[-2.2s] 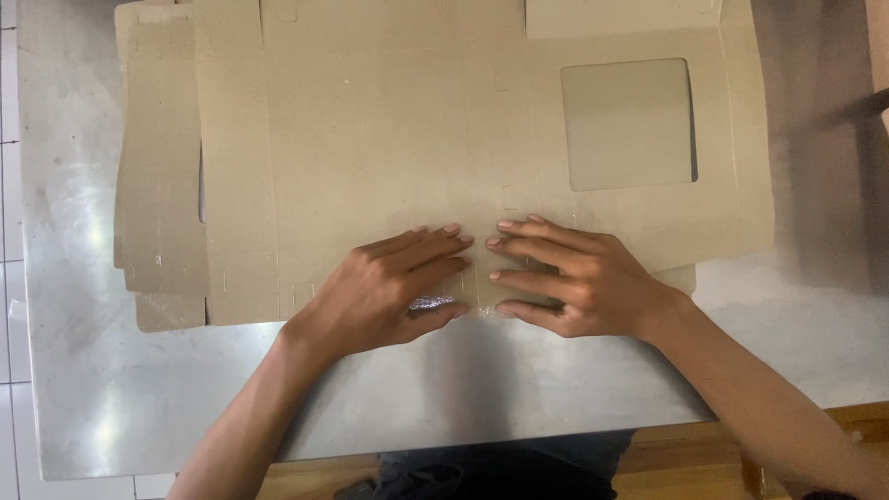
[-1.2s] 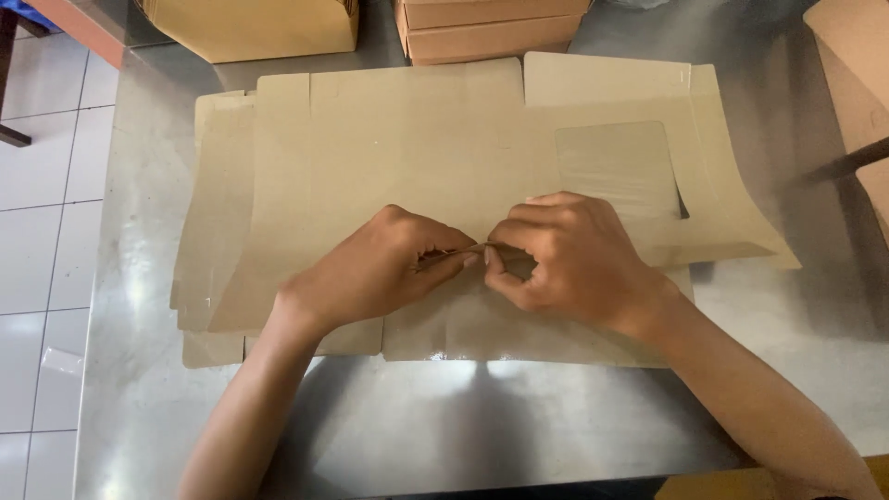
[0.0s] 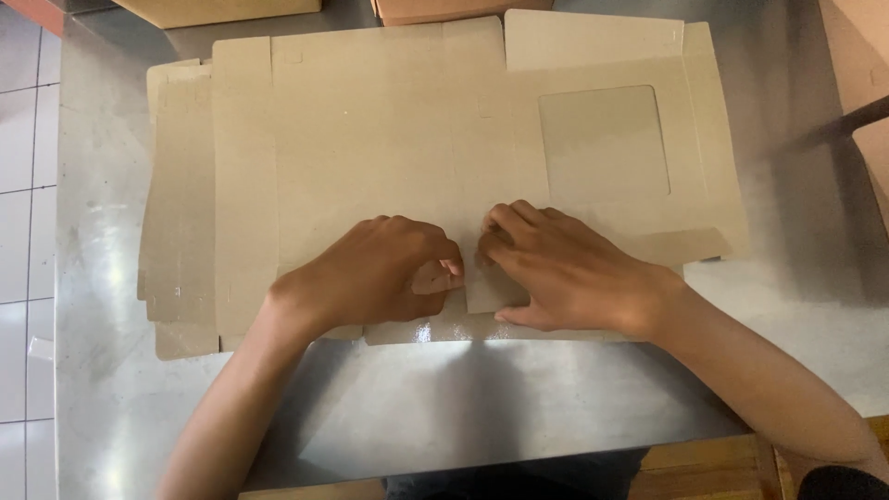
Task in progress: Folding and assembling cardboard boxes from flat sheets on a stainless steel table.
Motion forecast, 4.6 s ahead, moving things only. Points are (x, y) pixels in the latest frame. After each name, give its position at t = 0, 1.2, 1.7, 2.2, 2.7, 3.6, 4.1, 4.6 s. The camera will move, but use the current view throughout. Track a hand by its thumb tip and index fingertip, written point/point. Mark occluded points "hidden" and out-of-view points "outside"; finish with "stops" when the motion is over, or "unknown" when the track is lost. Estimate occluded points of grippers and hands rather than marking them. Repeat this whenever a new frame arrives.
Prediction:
left hand: (440, 299)/(460, 271) (512, 323)/(509, 245) (471, 252)/(491, 241) (443, 252)/(488, 198) (432, 249)/(483, 168) (433, 246)/(482, 169) (440, 242)/(481, 166) (444, 242)/(481, 171)
right hand: (509, 319)/(495, 264) (501, 203)/(500, 202) (521, 238)/(547, 241) (520, 236)/(545, 240) (501, 233)/(536, 238) (526, 238)/(539, 234) (504, 242)/(529, 235) (475, 247)/(527, 235)

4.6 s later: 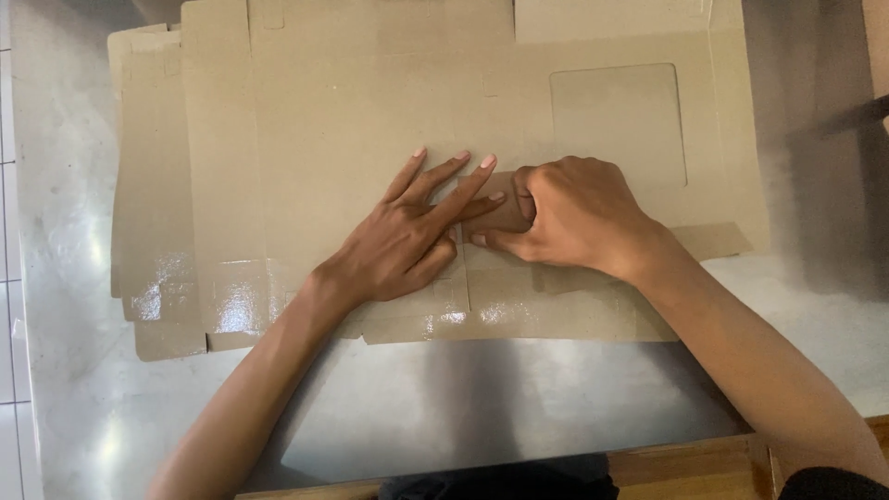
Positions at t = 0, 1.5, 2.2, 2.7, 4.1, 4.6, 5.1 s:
flat cardboard box blank with window: (472, 146) (477, 145) (469, 151) (475, 151) (497, 240) (487, 255) (484, 247)
left hand: (446, 235)/(488, 156) (455, 240)/(496, 167) (457, 243)/(504, 191) (456, 243)/(489, 164) (475, 348)/(500, 348) (472, 275)/(460, 200) (467, 235)/(442, 153)
right hand: (479, 238)/(535, 225) (501, 230)/(512, 234) (527, 242)/(542, 238) (482, 272)/(478, 260) (582, 218)/(567, 214) (513, 171)/(499, 90) (502, 158)/(494, 74)

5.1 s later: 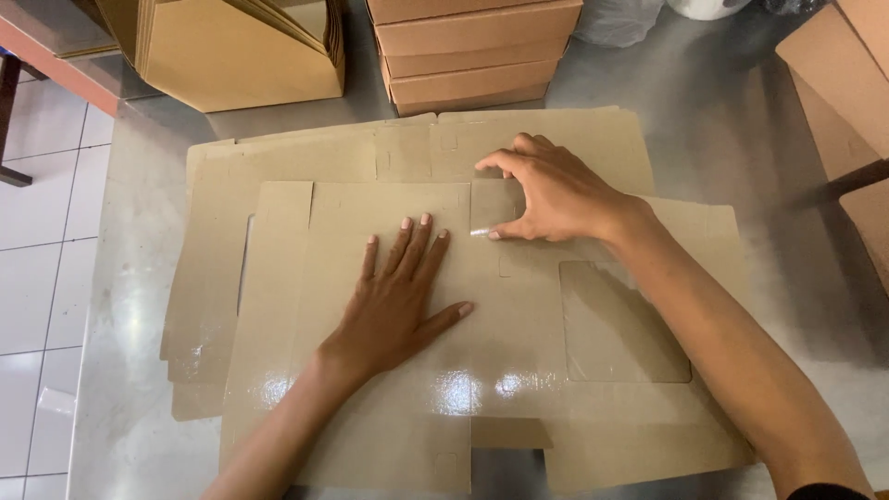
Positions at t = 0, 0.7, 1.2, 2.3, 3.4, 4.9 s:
flat cardboard box blank with window: (486, 317) (484, 298) stops
left hand: (470, 306)/(449, 236) (472, 284)/(480, 213) (510, 311)/(506, 256) (534, 340)/(508, 255) (544, 347)/(514, 257) (543, 351)/(513, 258)
right hand: (499, 240)/(490, 174) (498, 286)/(481, 221) (519, 215)/(516, 202) (510, 224)/(527, 211) (483, 222)/(527, 214) (481, 224)/(521, 211)

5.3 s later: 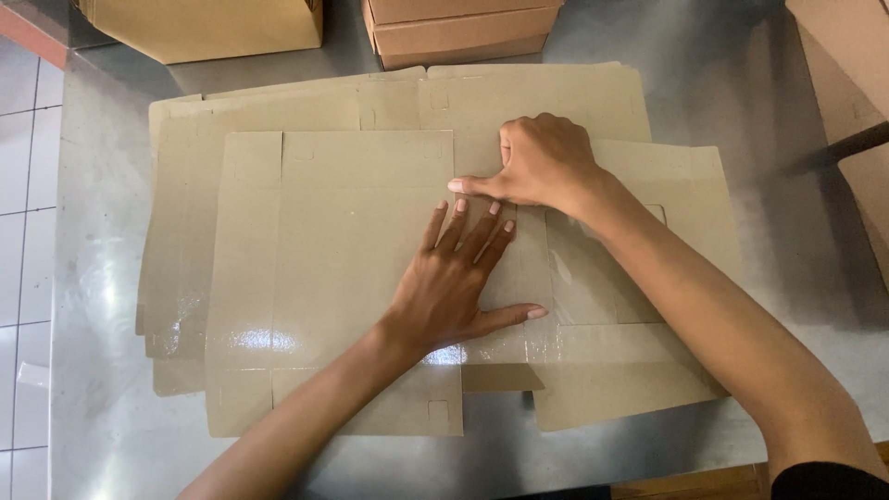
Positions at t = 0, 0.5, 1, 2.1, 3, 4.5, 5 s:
flat cardboard box blank with window: (475, 269) (476, 270) (471, 270) (473, 277) (487, 286) (492, 186) (486, 228)
left hand: (541, 315)/(510, 223) (537, 304)/(513, 224) (536, 306)/(512, 224) (529, 293)/(511, 226) (485, 211)/(491, 194) (394, 315)/(446, 305) (481, 355)/(475, 353)
right hand: (454, 190)/(523, 175) (515, 184)/(513, 162) (513, 189)/(513, 166) (488, 193)/(518, 180) (544, 390)/(505, 386) (550, 8)/(597, 40) (480, 217)/(468, 197)

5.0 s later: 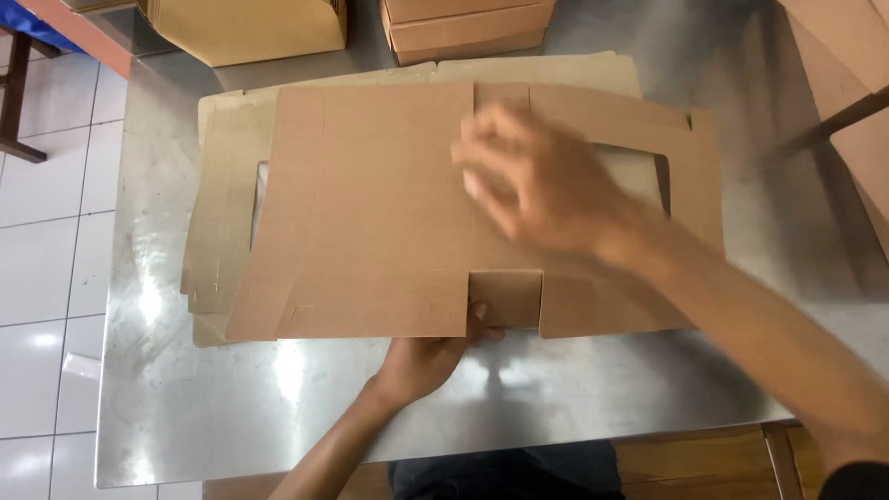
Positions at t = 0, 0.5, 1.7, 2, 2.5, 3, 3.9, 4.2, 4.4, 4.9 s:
left hand: (479, 311)/(475, 313) (481, 307)/(475, 320) (491, 296)/(497, 262) (474, 270)/(487, 258) (454, 262)/(487, 244) stops
right hand: (473, 176)/(462, 158) (504, 338)/(500, 250) (529, 246)/(530, 222) (534, 268)/(541, 265) (529, 274)/(533, 275) (499, 266)/(503, 271) (540, 284)/(539, 283) (534, 275)/(538, 275) (533, 273)/(531, 271) (513, 271)/(518, 270)

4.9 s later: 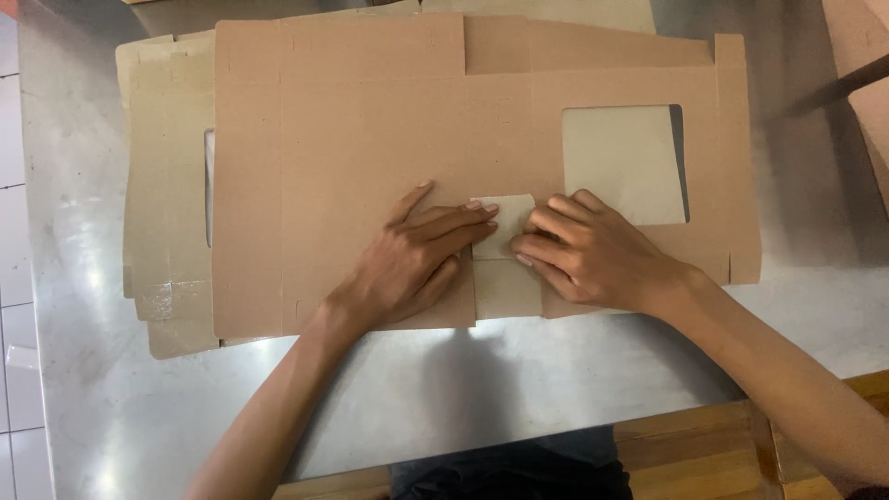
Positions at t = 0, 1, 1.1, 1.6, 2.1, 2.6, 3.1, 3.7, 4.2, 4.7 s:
left hand: (453, 253)/(491, 231) (519, 325)/(502, 283) (526, 342)/(507, 290) (509, 228)/(494, 134) (500, 184)/(463, 89) (502, 184)/(461, 90) (508, 188)/(490, 90) (506, 181)/(507, 119) stops
right hand: (522, 256)/(526, 253) (530, 78)/(523, 19) (514, 84)/outside (499, 101)/outside (497, 97)/(498, 4) (497, 55)/(497, 8) (509, 127)/(509, 111) (519, 70)/(530, 60) (518, 81)/(532, 62) (488, 92)/(532, 56)

